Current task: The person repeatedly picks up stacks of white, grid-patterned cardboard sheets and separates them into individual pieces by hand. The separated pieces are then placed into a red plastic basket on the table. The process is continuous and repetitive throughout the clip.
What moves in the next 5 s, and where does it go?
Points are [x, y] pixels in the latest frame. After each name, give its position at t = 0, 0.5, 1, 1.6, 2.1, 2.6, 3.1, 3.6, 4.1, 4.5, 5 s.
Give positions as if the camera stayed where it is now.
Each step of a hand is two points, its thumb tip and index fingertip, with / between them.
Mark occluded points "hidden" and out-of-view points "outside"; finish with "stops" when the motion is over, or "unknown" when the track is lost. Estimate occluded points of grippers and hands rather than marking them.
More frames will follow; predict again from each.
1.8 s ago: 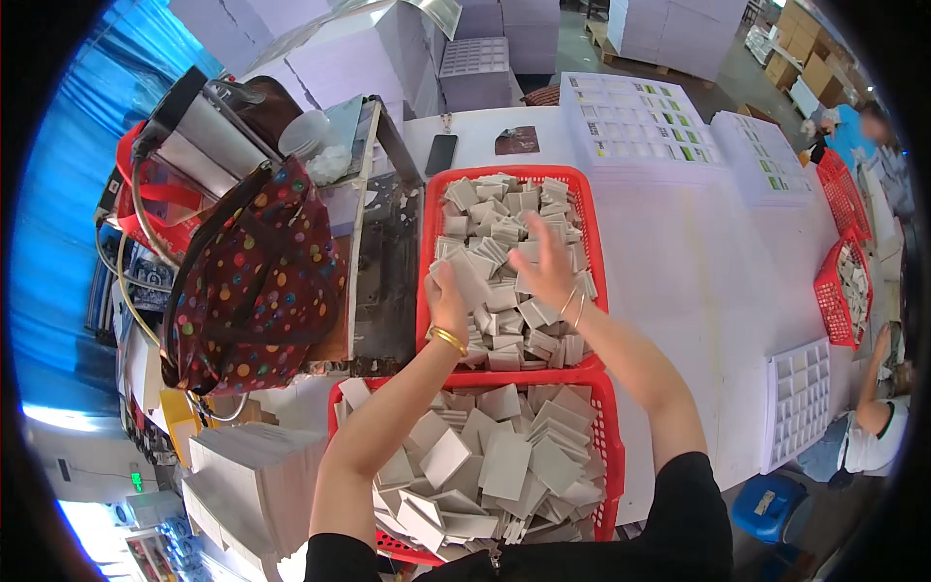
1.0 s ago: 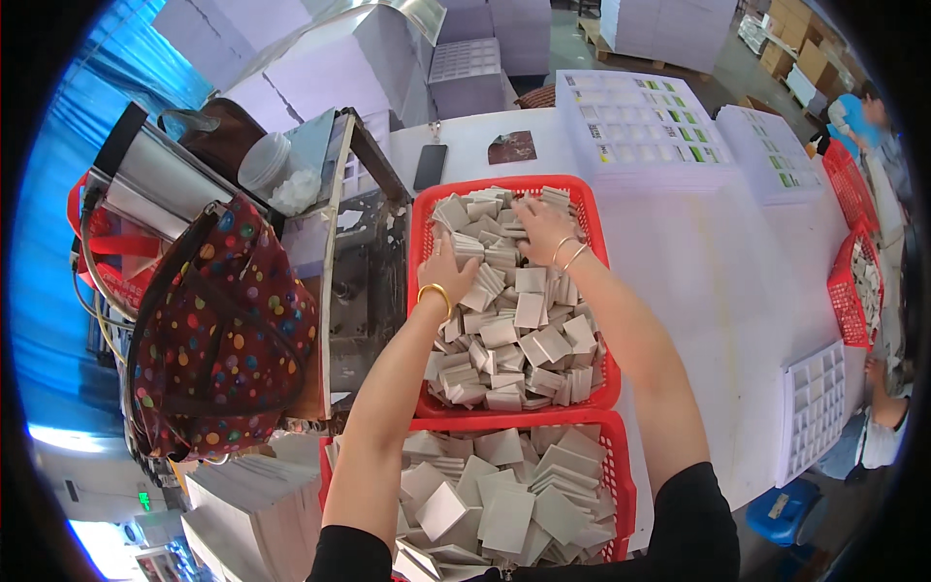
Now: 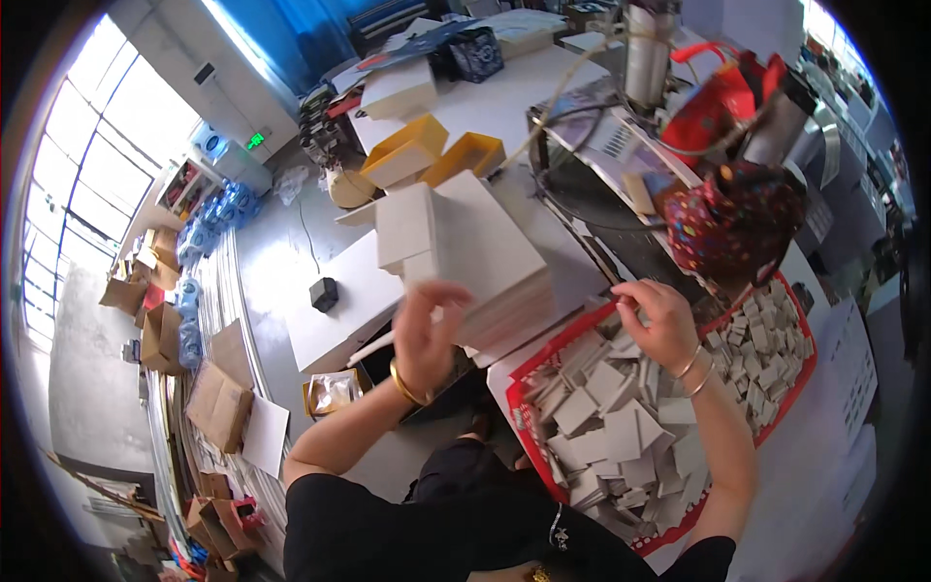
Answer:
bunch of cardboard pieces: [404, 226] [417, 226] [402, 238] [392, 243] [378, 254] [381, 263] [359, 283] [321, 279] [547, 229] [763, 374] [748, 329]
left hand: [452, 305]/[454, 292] [388, 226]/[410, 237] [388, 224]/[417, 233] [379, 217]/[402, 240] [369, 227]/[388, 257] [369, 233]/[395, 252] [361, 248]/[376, 274] [310, 248]/[348, 256] [508, 184]/[557, 192] [748, 328]/[742, 345] [735, 297]/[728, 309]
right hand: [626, 305]/[622, 290] [452, 208]/[472, 192] [433, 227]/[448, 207] [402, 230]/[402, 203] [391, 244]/[385, 220] [392, 239]/[382, 221] [392, 239]/[382, 220] [382, 236]/[382, 202] [524, 319]/[573, 258] [747, 398]/[768, 386] [753, 361]/[775, 349]

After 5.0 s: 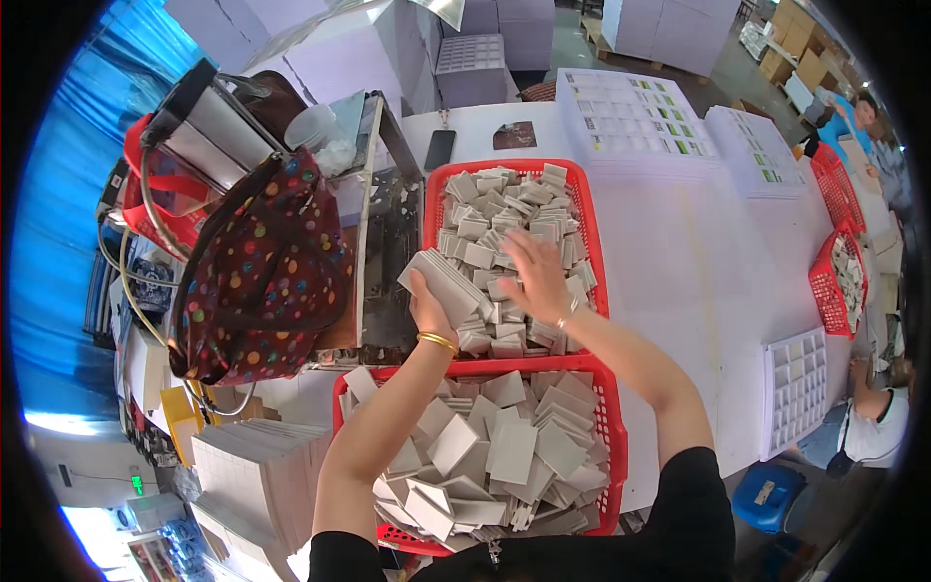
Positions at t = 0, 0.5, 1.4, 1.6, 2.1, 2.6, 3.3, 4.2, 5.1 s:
bunch of cardboard pieces: [444, 287] [439, 240] [417, 247] [455, 286] [464, 292] hidden hidden hidden hidden
cardboard edge strips: hidden hidden hidden hidden hidden hidden [209, 528] [226, 531] [250, 536]
left hand: [410, 270]/[432, 270] [407, 240]/[433, 229] [401, 242]/[431, 242] [459, 279]/[455, 276] [487, 303]/[470, 273] [396, 549]/[371, 529] [213, 518]/[188, 511] [250, 546]/[250, 545] [244, 538]/[255, 550]
right hand: [496, 286]/[506, 245] [483, 256]/[477, 216] [460, 280]/[447, 232] [502, 255]/[502, 214] [563, 287]/[571, 239] [515, 351]/[496, 304] [224, 530]/[188, 505] [241, 520]/[213, 501] [244, 524]/[224, 514]

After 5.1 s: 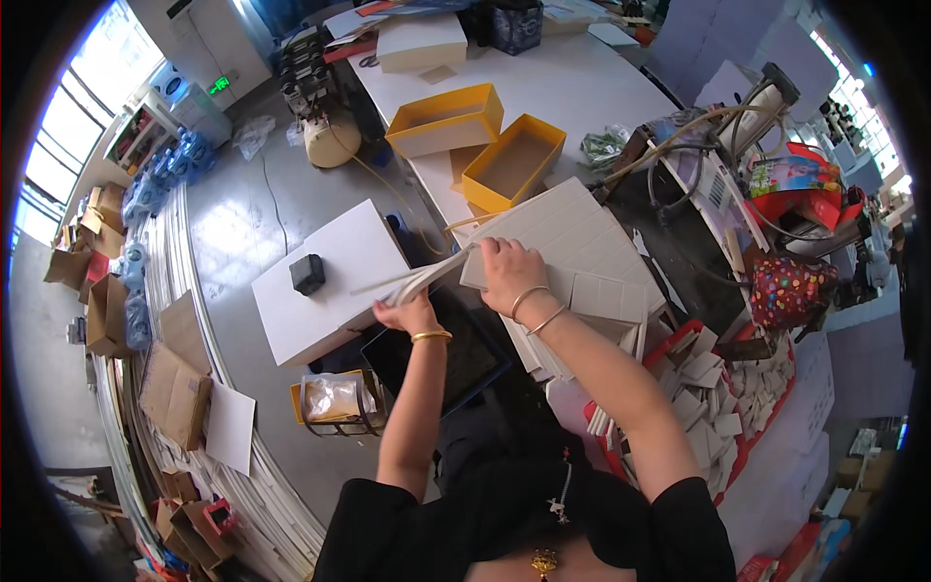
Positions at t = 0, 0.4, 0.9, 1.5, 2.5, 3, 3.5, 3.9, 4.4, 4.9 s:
bunch of cardboard pieces: [483, 268] [480, 265] [496, 270] [489, 265] [381, 368] [500, 344] [732, 382] [764, 384] [746, 381] [754, 382]
cardboard edge strips: [419, 279] [421, 305] [412, 310] [417, 282] [457, 320] [476, 270] stops
left hand: [415, 274]/[380, 287] [455, 268]/[474, 256] [444, 258]/[457, 252] [443, 244]/[462, 241] [374, 322]/[383, 337] [437, 318]/[477, 299] [733, 344]/[740, 349] [778, 359]/[768, 363] [758, 360]/[748, 365] [764, 362]/[756, 373]
right hand: [489, 282]/[490, 250] [488, 287]/[488, 242] [527, 259]/[530, 257] [513, 272]/[525, 256] [515, 262]/[521, 255] [543, 358]/[549, 294] [715, 440]/[738, 397] [768, 435]/[773, 438] [748, 415]/[768, 401] [759, 425]/[766, 409]

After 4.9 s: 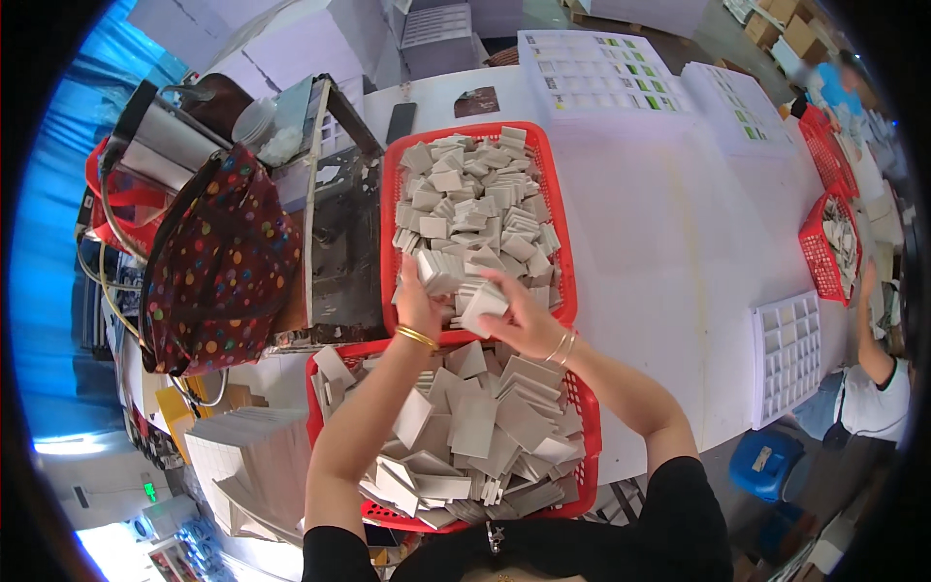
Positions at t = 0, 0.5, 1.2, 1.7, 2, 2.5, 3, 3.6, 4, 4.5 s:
bunch of cardboard pieces: [439, 272] [435, 250] hidden hidden hidden hidden hidden hidden hidden hidden
bunch of cardboard pieces: [240, 498] [240, 498] [240, 498] [240, 498] [234, 492] [234, 491] [206, 486] [219, 522] [240, 540] outside
cardboard edge strips: [235, 516] [235, 516] [235, 516] [235, 516] [244, 526] [233, 520] [176, 479] [183, 508] [160, 496] [209, 534]
left hand: [406, 254]/[434, 258] [440, 247]/[421, 232] [382, 485]/[358, 456] [243, 543]/[237, 536] [247, 514]/[250, 504] [227, 504]/[236, 487] [195, 490]/[211, 467] [202, 517]/[207, 489] [236, 557]/[225, 533] outside
right hand: [483, 323]/[487, 271] [543, 297]/[561, 247] [541, 254]/[579, 215] [225, 485]/[204, 468] [219, 487]/[223, 460] [219, 492]/[229, 458] [203, 491]/[209, 460] [180, 511]/[186, 501] [175, 520]/[187, 524] [221, 545]/[226, 544]

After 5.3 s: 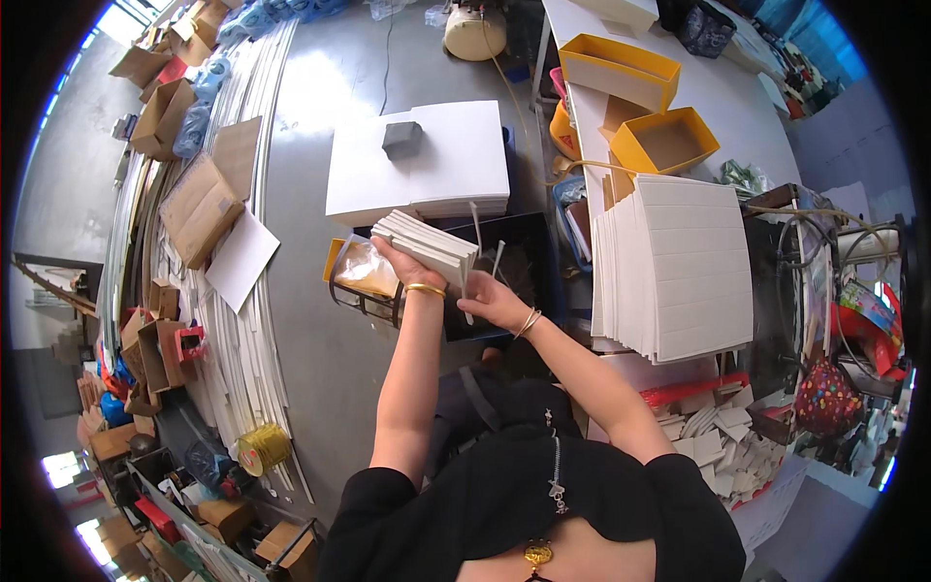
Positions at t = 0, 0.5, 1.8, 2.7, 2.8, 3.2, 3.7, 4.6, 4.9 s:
bunch of cardboard pieces: [426, 247] [429, 276] [785, 418] [762, 455] [762, 451] [758, 444] [772, 451] [765, 456] [768, 467]
cardboard edge strips: [483, 259] [550, 194] hidden hidden hidden hidden hidden hidden hidden
left hand: [370, 241]/[399, 216] [400, 239]/[423, 247] [801, 358]/[810, 371] [784, 436]/[773, 444] [784, 431]/[774, 440] [781, 425]/[771, 431] [787, 435]/[777, 437] [781, 446]/[770, 448] [778, 459]/[771, 465]
right hand: [463, 301]/[463, 280] [554, 189]/[552, 206] [726, 468]/[786, 458] [766, 490]/[762, 493] [774, 477]/[771, 480] [772, 453]/[776, 453] [763, 467]/[772, 458] [766, 473]/[769, 483] [761, 481]/[768, 471]

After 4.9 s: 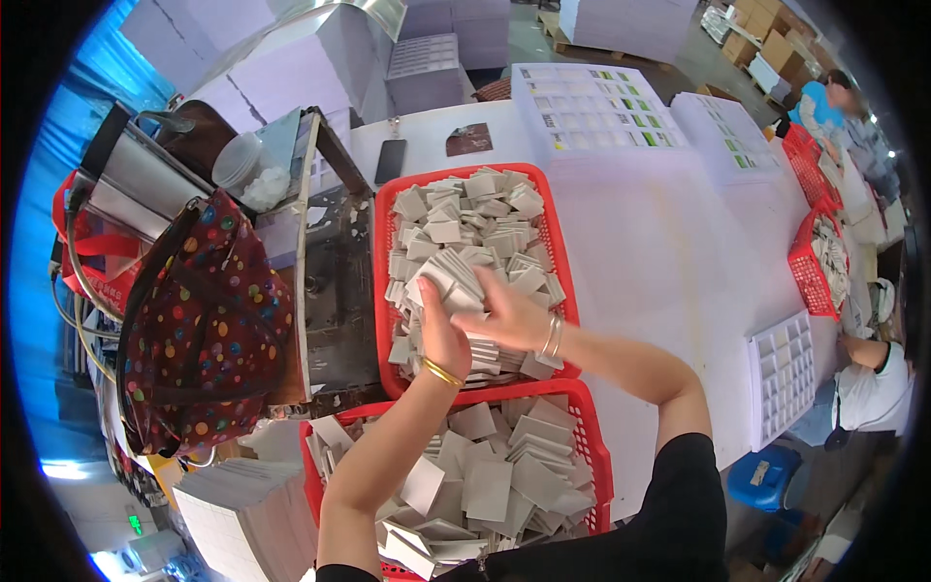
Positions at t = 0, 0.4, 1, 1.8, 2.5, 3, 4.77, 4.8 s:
bunch of cardboard pieces: [448, 284] [442, 287] [460, 300] [467, 293] hidden hidden hidden hidden
left hand: [417, 281]/[449, 266] [417, 287]/[450, 285] [441, 295]/[463, 298] [469, 311]/[442, 278] outside/[344, 576] outside/[258, 574] [205, 512]/[213, 516] [205, 511]/[213, 516]
right hand: [460, 321]/[463, 269] [531, 279]/[532, 234] [553, 252]/[546, 190] [521, 218]/[522, 203] [403, 435]/[392, 429] [247, 506]/[231, 491] [270, 560]/[286, 528] [269, 561]/[287, 528]

